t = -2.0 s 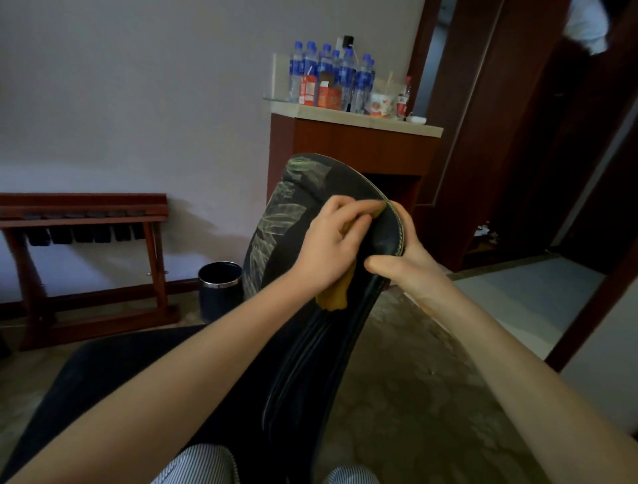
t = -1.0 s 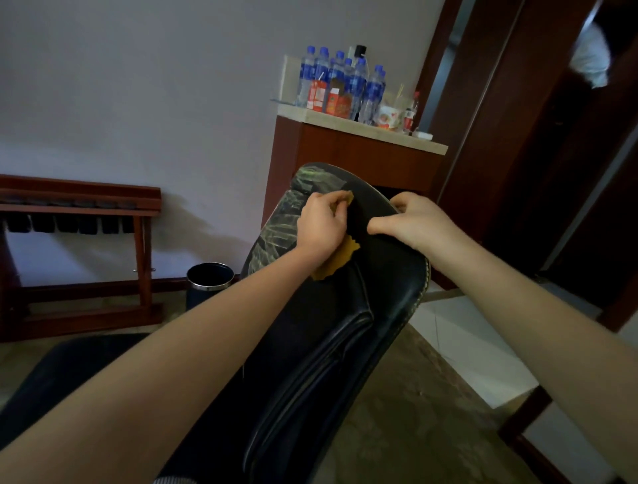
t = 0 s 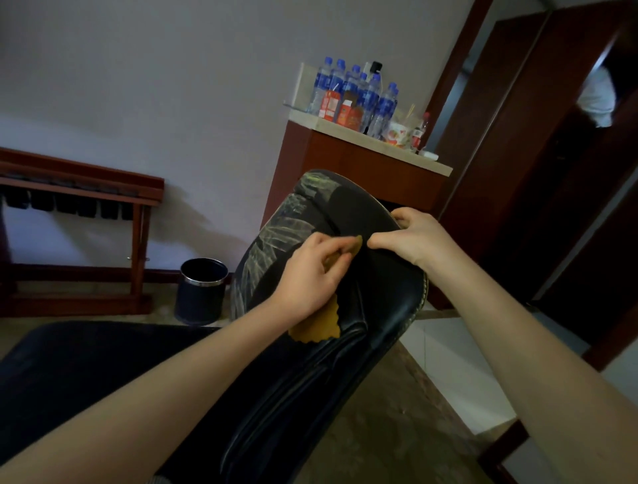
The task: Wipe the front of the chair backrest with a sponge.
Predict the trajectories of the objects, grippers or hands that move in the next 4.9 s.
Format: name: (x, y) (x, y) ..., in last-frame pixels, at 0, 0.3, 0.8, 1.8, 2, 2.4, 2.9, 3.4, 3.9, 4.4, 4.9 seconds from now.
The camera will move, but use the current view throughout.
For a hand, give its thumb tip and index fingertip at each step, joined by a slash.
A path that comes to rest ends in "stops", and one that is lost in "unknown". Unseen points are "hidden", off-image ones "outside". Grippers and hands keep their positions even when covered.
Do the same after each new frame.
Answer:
yellow sponge cloth: (321, 311) (310, 290) (310, 251) (316, 273) (316, 241) (267, 275) (313, 273) (260, 274) (255, 337) (275, 271) (235, 337)
left hand: (350, 253)/(358, 234) (335, 234)/(339, 227) (306, 221)/(307, 218) (327, 239)/(334, 224) (317, 214)/(326, 205) (264, 266)/(270, 255) (309, 242)/(316, 232) (256, 267)/(263, 260) (250, 319)/(254, 308) (267, 256)/(274, 248) (231, 335)/(237, 327)
right hand: (362, 240)/(375, 223) (360, 236)/(375, 218) (365, 233)/(377, 196) (324, 266)/(313, 234) (322, 268)/(305, 243) (321, 269)/(308, 252) (322, 271)/(311, 255) (293, 296)/(283, 283) (291, 302)/(281, 288) (283, 318)/(270, 310) (283, 314)/(269, 310)

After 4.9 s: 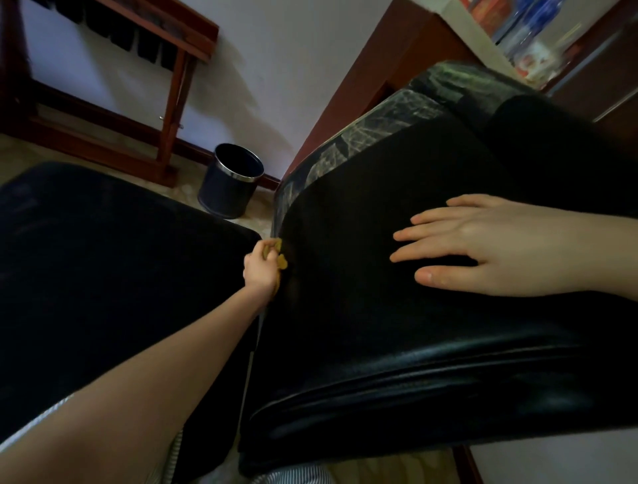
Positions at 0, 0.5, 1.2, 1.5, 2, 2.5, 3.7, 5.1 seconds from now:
yellow sponge cloth: (277, 255) (290, 305) (307, 271) (287, 235) (274, 292) (271, 345) (256, 330) (238, 368)
left hand: (273, 252)/(281, 245) (287, 284)/(293, 271) (298, 245)/(306, 231) (280, 223)/(287, 211) (269, 290)/(279, 281) (259, 323)/(271, 313) (248, 315)/(248, 310) (245, 344)/(249, 354)
right hand: (413, 276)/(370, 255) (413, 281)/(375, 258) (305, 317)/(280, 297) (296, 317)/(279, 298) (293, 320)/(275, 302) (291, 317)/(271, 298) (264, 312)/(252, 304) (254, 323)/(243, 321)

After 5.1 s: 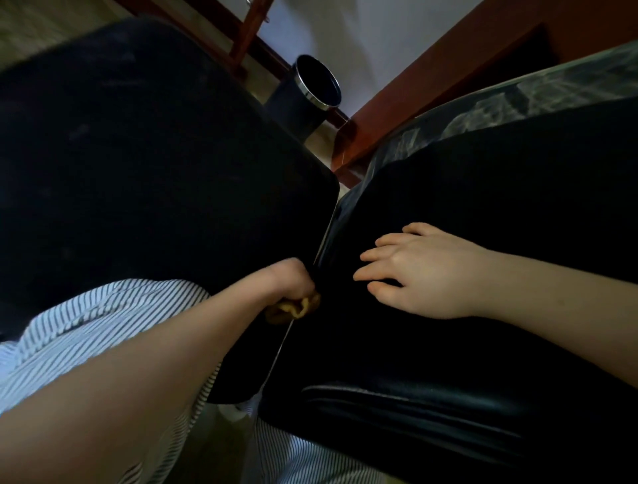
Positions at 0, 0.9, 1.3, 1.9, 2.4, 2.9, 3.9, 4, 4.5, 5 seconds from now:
yellow sponge cloth: (295, 308) (325, 241) (311, 284) (326, 244) (325, 260) (314, 282) (439, 303) (416, 291) (473, 328) hidden
left hand: (308, 287)/(307, 297) (325, 261)/(322, 233) (308, 310)/(308, 305) (338, 245)/(329, 244) (322, 283)/(325, 265) (321, 297)/(328, 287) (425, 354)/(419, 291) (398, 342)/(397, 290) (455, 359)/(480, 321) unknown
right hand: (360, 279)/(337, 269) (360, 274)/(338, 267) (358, 278)/(337, 266) (357, 280)/(334, 267) (357, 276)/(337, 266) (368, 302)/(352, 284) outside/(577, 345) (612, 476)/(572, 338) outside unknown

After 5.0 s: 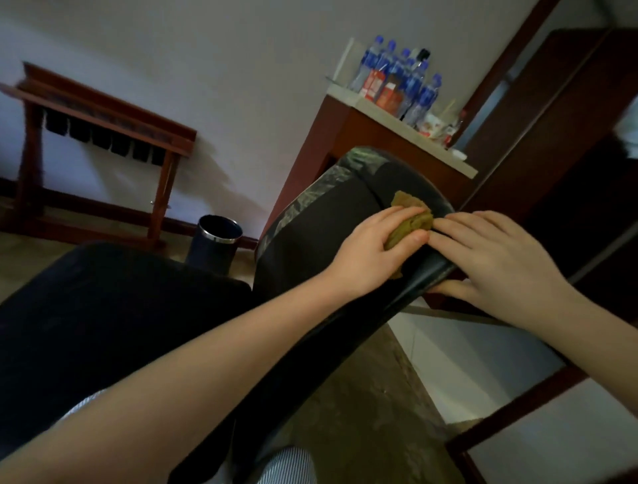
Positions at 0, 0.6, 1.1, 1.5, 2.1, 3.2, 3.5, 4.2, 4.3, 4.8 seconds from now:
yellow sponge cloth: (409, 224) (400, 183) (410, 222) (391, 204) (371, 168) (362, 166) (372, 173) (352, 201) (351, 196) (334, 186)
left hand: (422, 230)/(424, 204) (421, 161)/(410, 177) (430, 205)/(441, 189) (408, 178)/(409, 169) (374, 149)/(368, 148) (363, 148)/(360, 147) (374, 158)/(376, 155) (363, 179)/(366, 179) (361, 175)/(364, 173) (333, 174)/(327, 177)
right hand: (430, 284)/(432, 234) (430, 275)/(423, 236) (434, 252)/(413, 222) (408, 162)/(402, 159) (386, 179)/(388, 169) (382, 187)/(376, 175) (382, 188)/(377, 176) (377, 191)/(365, 191) (376, 192)/(364, 191) (374, 192)/(359, 188)

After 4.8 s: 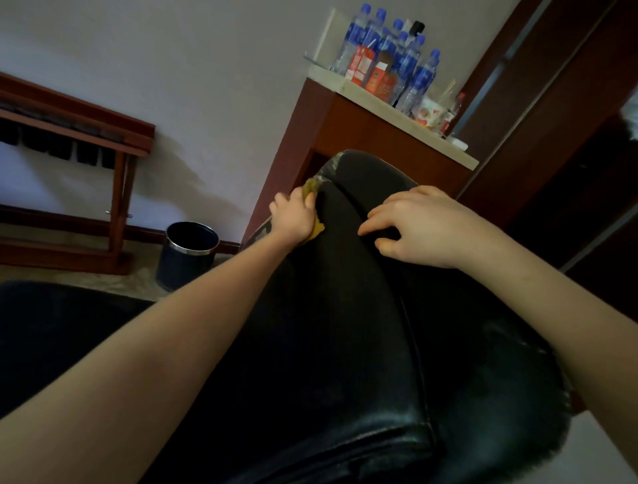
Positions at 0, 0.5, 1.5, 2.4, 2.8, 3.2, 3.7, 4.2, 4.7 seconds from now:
yellow sponge cloth: (312, 207) (324, 230) (264, 249) (299, 203) (251, 251) (241, 291) (278, 242) (236, 260) (229, 305)
left hand: (310, 193)/(303, 193) (322, 211)/(324, 211) (261, 242)/(258, 235) (292, 193)/(292, 182) (244, 244)/(242, 236) (232, 282)/(228, 273) (270, 237)/(272, 221) (229, 256)/(227, 248) (226, 303)/(227, 294)
right hand: (368, 233)/(345, 223) (353, 244)/(332, 230) (336, 261)/(318, 244) (314, 268)/(293, 250) (318, 268)/(293, 245) (320, 269)/(299, 256) (308, 285)/(291, 277) (308, 287)/(283, 286) (312, 284)/(291, 278)

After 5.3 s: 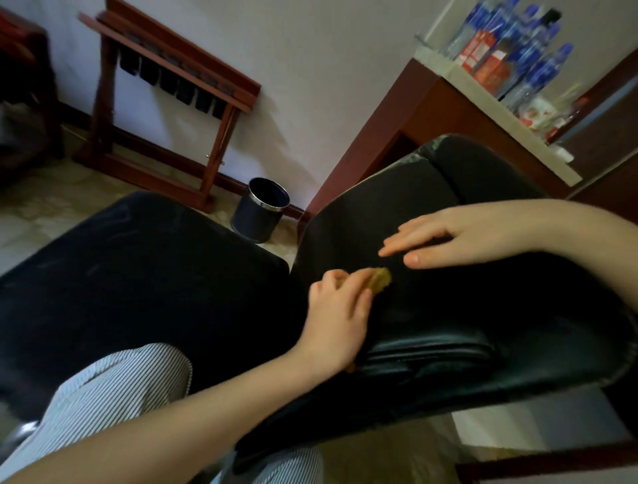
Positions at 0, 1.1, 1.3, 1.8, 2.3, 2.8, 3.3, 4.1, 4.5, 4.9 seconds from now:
yellow sponge cloth: (371, 286) (512, 305) (483, 336) (398, 367) (389, 363) (455, 367) (356, 422) (571, 349) (546, 404) (547, 345)
left hand: (366, 279)/(373, 256) (507, 309)/(524, 271) (478, 359)/(510, 317) (397, 391)/(411, 359) (389, 366)/(400, 331) (452, 373)/(481, 341) (350, 449)/(369, 437) outside (570, 430)/(561, 397) outside
right hand: (401, 259)/(371, 251) (572, 375)/(526, 293) (542, 436)/(503, 352) (493, 447)/(488, 375) (498, 424)/(507, 351) (540, 395)/(550, 321) (531, 381)/(549, 319) (577, 354)/outside (558, 379)/outside (536, 342)/(633, 232)

